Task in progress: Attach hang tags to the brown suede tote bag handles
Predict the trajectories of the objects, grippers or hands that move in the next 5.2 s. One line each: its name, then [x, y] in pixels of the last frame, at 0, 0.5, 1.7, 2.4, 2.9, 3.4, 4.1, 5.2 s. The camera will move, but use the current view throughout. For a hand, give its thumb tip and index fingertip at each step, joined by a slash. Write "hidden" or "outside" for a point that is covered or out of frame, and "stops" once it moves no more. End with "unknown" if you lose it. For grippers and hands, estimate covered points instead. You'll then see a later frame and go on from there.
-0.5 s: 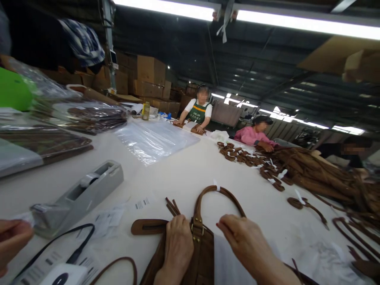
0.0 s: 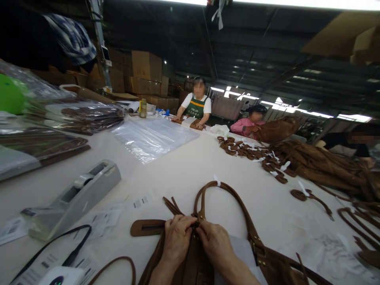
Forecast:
brown suede tote bag: [220, 261] [218, 266] [220, 269] stops
grey barcode hang tag: hidden [252, 284] [211, 263] [215, 275] [220, 271] [219, 274] [219, 276] [220, 277]
left hand: [188, 228]/[199, 222] [183, 223]/[188, 227] [196, 230]/[195, 233] [202, 245]/[206, 252] [202, 240]/[206, 249] [202, 241]/[205, 250] [201, 243]/[203, 251] [201, 246]/[204, 252]
right hand: [204, 228]/[200, 231] [222, 261]/[213, 241] [218, 264]/[210, 269] [211, 245]/[210, 250] [211, 235]/[213, 242] [211, 239]/[211, 245] [209, 242]/[209, 249] [210, 244]/[207, 244]

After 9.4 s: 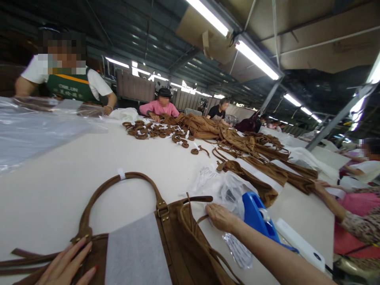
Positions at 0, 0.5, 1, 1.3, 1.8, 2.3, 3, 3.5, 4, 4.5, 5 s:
brown suede tote bag: [142, 249] [142, 249] [142, 249] [142, 249] [142, 249] [142, 249] [142, 249] [132, 269] [125, 275] [115, 277] [103, 277]
white TOTEM hang tag: hidden [214, 217] [215, 191] [142, 231] [98, 262] [85, 258] [64, 273] outside outside outside outside
right hand: [212, 215]/[205, 211] [222, 207]/[213, 203] [220, 197]/[214, 190] [151, 237]/[145, 229] [167, 222]/[165, 222] [202, 207]/[198, 193] outside [74, 262]/[78, 273] outside [79, 258]/[81, 265] [74, 261]/[74, 272]

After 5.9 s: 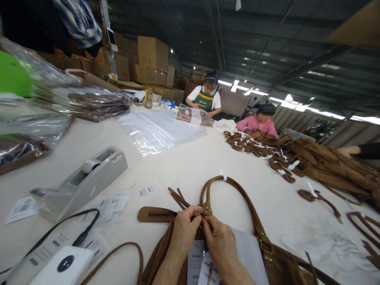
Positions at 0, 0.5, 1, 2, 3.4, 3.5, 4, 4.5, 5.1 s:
white TOTEM hang tag: [210, 272] [206, 269] [203, 261] [203, 262] [203, 247] [203, 247] [203, 245] stops
left hand: [199, 217]/[203, 209] [197, 210]/[196, 207] [194, 207]/[193, 203] [189, 212]/[189, 198] [195, 211]/[198, 207] [196, 210]/[200, 211] stops
right hand: [206, 220]/[203, 223] [206, 226]/[202, 219] [201, 213]/[194, 212] [200, 216]/[195, 217] [202, 213]/[200, 216] [202, 214]/[200, 217] [203, 212]/[201, 216] stops

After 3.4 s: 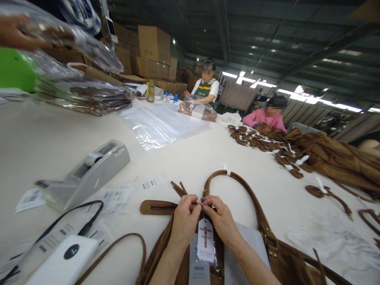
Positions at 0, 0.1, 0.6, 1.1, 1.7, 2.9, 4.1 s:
white TOTEM hang tag: [205, 241] [205, 240] [205, 239] [206, 237] [206, 236] [206, 232] [201, 229]
left hand: [198, 205]/[200, 201] [199, 204]/[203, 205] [198, 204]/[201, 208] [197, 204]/[202, 207] [198, 205]/[202, 207] [199, 205]/[202, 208] [204, 254]/[204, 249]
right hand: [205, 207]/[203, 210] [205, 207]/[202, 210] [206, 206]/[204, 209] [207, 203]/[204, 205] [206, 204]/[203, 207] [209, 210]/[211, 211] [200, 235]/[201, 227]

